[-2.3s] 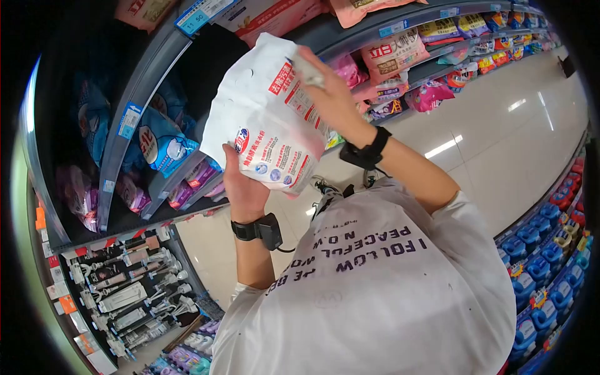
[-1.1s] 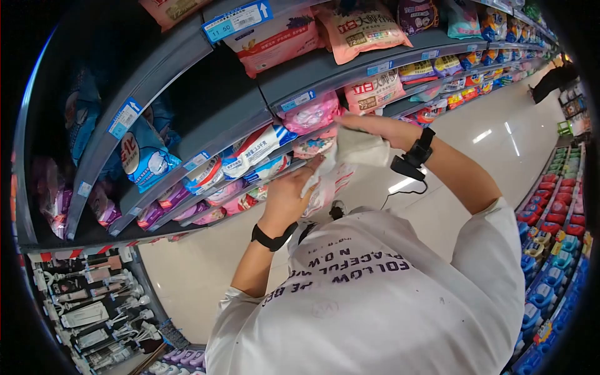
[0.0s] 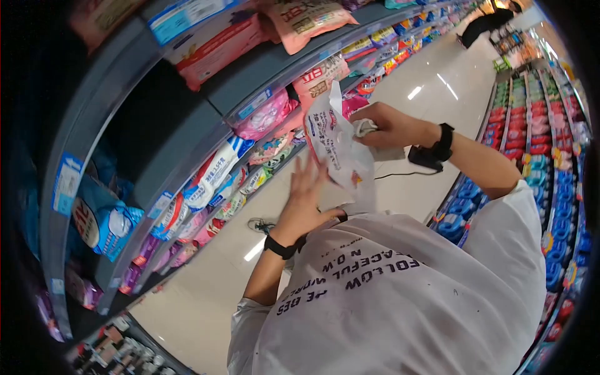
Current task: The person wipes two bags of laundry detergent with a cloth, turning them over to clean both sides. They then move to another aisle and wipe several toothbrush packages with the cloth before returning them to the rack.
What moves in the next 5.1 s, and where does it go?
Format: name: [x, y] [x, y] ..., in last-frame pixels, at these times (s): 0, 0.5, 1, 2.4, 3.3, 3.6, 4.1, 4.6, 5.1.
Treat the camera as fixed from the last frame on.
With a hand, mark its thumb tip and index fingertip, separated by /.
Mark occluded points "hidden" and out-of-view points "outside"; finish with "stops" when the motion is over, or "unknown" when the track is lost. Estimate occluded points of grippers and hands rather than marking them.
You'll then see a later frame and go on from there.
white and pink detergent bag: [339, 150] [406, 145] [409, 112] [168, 171] [166, 136] [163, 130] [160, 138] stops
white cleaning cloth: [373, 136] [458, 115] hidden [256, 160] [202, 152] [206, 157] [204, 163] [123, 227] [108, 236]
left hand: [338, 211]/[324, 161] [360, 161]/[364, 133] [366, 115]/[367, 113] [146, 216]/[146, 197] [161, 157]/[131, 149] [161, 153]/[130, 152] [112, 262]/[111, 252] [100, 253]/[95, 234] [90, 257]/[92, 235]
right hand: [360, 141]/[348, 127] [464, 126]/[453, 111] [486, 63]/[482, 42] [245, 136]/[234, 139] [196, 142]/[192, 127] [206, 148]/[196, 138] [186, 146]/[183, 128] [109, 217]/[115, 214] [95, 226]/[98, 221]

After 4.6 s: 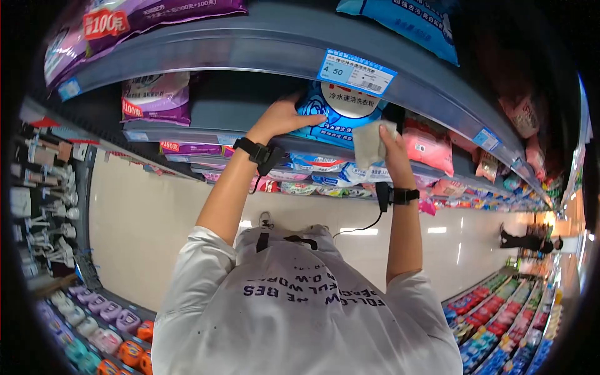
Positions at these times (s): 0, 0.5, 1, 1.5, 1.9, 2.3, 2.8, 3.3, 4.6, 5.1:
blue detergent bag: [343, 108] [341, 117] [360, 188] [371, 267] [377, 305] [403, 300] [413, 296] [411, 296] [389, 308] [392, 303]
white cleaning cloth: [371, 143] [376, 136] [377, 245] [397, 285] [411, 334] [461, 315] [405, 328] [435, 314] [418, 299] [404, 312]
left hand: [322, 119]/[309, 96] [342, 115]/[327, 98] [348, 218]/[355, 190] [363, 284]/[369, 268] [365, 313]/[380, 297] [408, 300]/[405, 289] [412, 296]/[407, 294] [408, 296]/[406, 290] [390, 301]/[390, 297] [393, 296]/[394, 290]
right hand: [382, 127]/[372, 127] [389, 121]/[380, 117] [389, 231]/[384, 227] [403, 281]/[408, 273] [417, 331]/[420, 324] [465, 316]/[471, 309] [391, 339]/[397, 333] [424, 319]/[439, 313] [417, 306]/[412, 294] [390, 320]/[403, 314]

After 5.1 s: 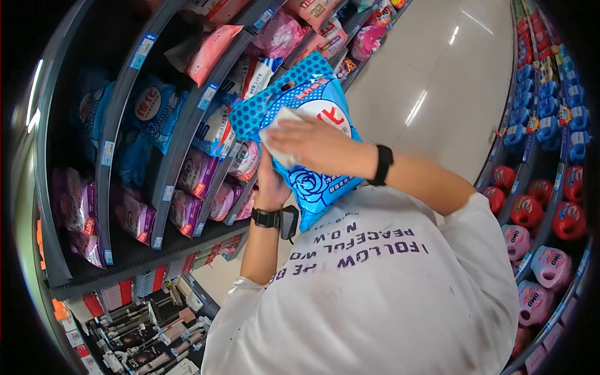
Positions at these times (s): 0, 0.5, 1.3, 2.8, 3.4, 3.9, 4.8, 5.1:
blue detergent bag: [302, 139] [283, 129] [265, 109] [262, 121] [253, 122] [233, 131] [241, 156] [208, 185]
white cleaning cloth: [281, 136] [290, 120] [343, 107] [260, 137] [331, 123] [285, 134] hidden hidden
left hand: [260, 142]/[283, 131] [241, 139]/[268, 123] [221, 134]/[241, 115] [215, 153]/[239, 129] [206, 159]/[229, 132] [200, 164]/[218, 140] [212, 243]/[187, 213] [178, 240]/[183, 202]
right hand: [297, 156]/[268, 142] [308, 140]/[281, 136] [351, 134]/[335, 126] [278, 157]/[244, 142] [338, 144]/[324, 114] [301, 158]/[276, 139] [244, 181]/[235, 178] [229, 192]/[225, 191]

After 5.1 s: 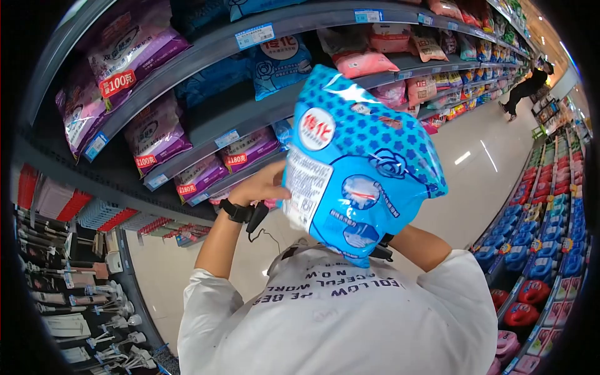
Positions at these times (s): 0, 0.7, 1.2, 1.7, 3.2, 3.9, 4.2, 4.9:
blue detergent bag: [354, 167] [336, 186] [336, 186] [334, 196] [289, 180] [279, 154] [262, 149] [272, 162]
white cleaning cloth: hidden hidden [408, 140] [305, 182] [293, 219] [300, 182] [319, 143] [305, 118]
left hand: [292, 198]/[307, 162] [310, 203]/[315, 187] [308, 205]/[313, 192] [308, 214]/[312, 195] [256, 178]/[277, 174] [235, 168]/[256, 155] [231, 170]/[251, 157] [250, 184]/[262, 173]
right hand: [352, 185]/[334, 182] [402, 150]/[386, 146] [392, 140]/[391, 130] [324, 196]/[298, 179] [311, 229]/[287, 228] [301, 203]/[283, 192] [327, 158]/[318, 131] [313, 138]/[302, 111]

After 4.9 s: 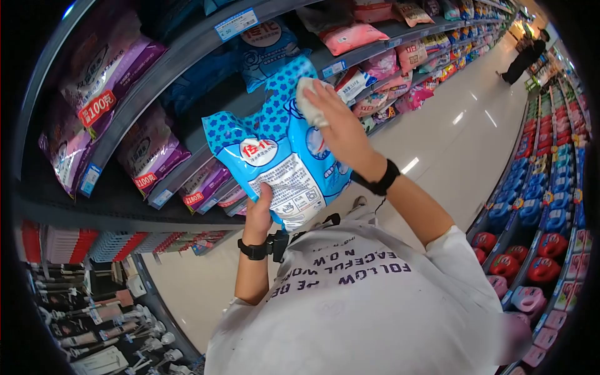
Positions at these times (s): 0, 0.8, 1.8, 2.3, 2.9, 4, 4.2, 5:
blue detergent bag: [281, 155] [286, 176] [302, 154] [278, 146] [279, 142] [310, 165] [316, 152] [285, 144]
white cleaning cloth: [310, 101] [332, 116] [351, 88] [294, 146] [311, 164] hidden hidden [356, 69]
left hand: [262, 183]/[272, 168] [271, 204]/[273, 191] [255, 156]/[276, 143] [237, 146]/[260, 134] [253, 130]/[271, 124] [296, 163]/[283, 138] [285, 180]/[267, 157] [274, 167]/[277, 152]
right hand: [323, 121]/[306, 94] [329, 117]/[319, 112] [353, 101]/[350, 80] [310, 158]/[291, 142] [308, 163]/[301, 154] [324, 151]/[320, 141] [332, 130]/[328, 116] [356, 87]/[355, 70]

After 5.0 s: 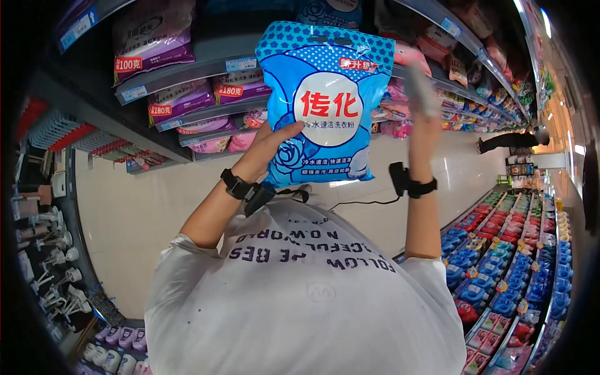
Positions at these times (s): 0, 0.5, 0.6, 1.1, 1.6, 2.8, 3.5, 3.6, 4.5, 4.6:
blue detergent bag: [323, 108] [286, 95] [288, 94] [247, 81] [239, 72] [273, 27] [264, 37] [267, 36] [258, 21] [265, 10]
white cleaning cloth: [421, 90] [337, 120] [340, 102] [320, 100] [333, 97] [303, 37] [248, 24] [246, 17] [326, 51] [323, 39]
left hand: [302, 124]/[304, 109] [268, 114]/[273, 101] [269, 114]/[272, 100] [224, 100]/[239, 91] [213, 99]/[218, 89] [245, 24]/[256, 25] [261, 44]/[256, 37] [269, 50]/[261, 39] [247, 52]/[234, 29] [250, 30]/[239, 10]
right hand: [412, 103]/[417, 89] [345, 143]/[323, 118] [345, 128]/[332, 97] [316, 128]/[307, 101] [337, 115]/[333, 87] [311, 61]/[297, 37] [256, 25]/[238, 28] [251, 21]/[229, 22] [333, 41]/[319, 40] [329, 31]/[316, 28]

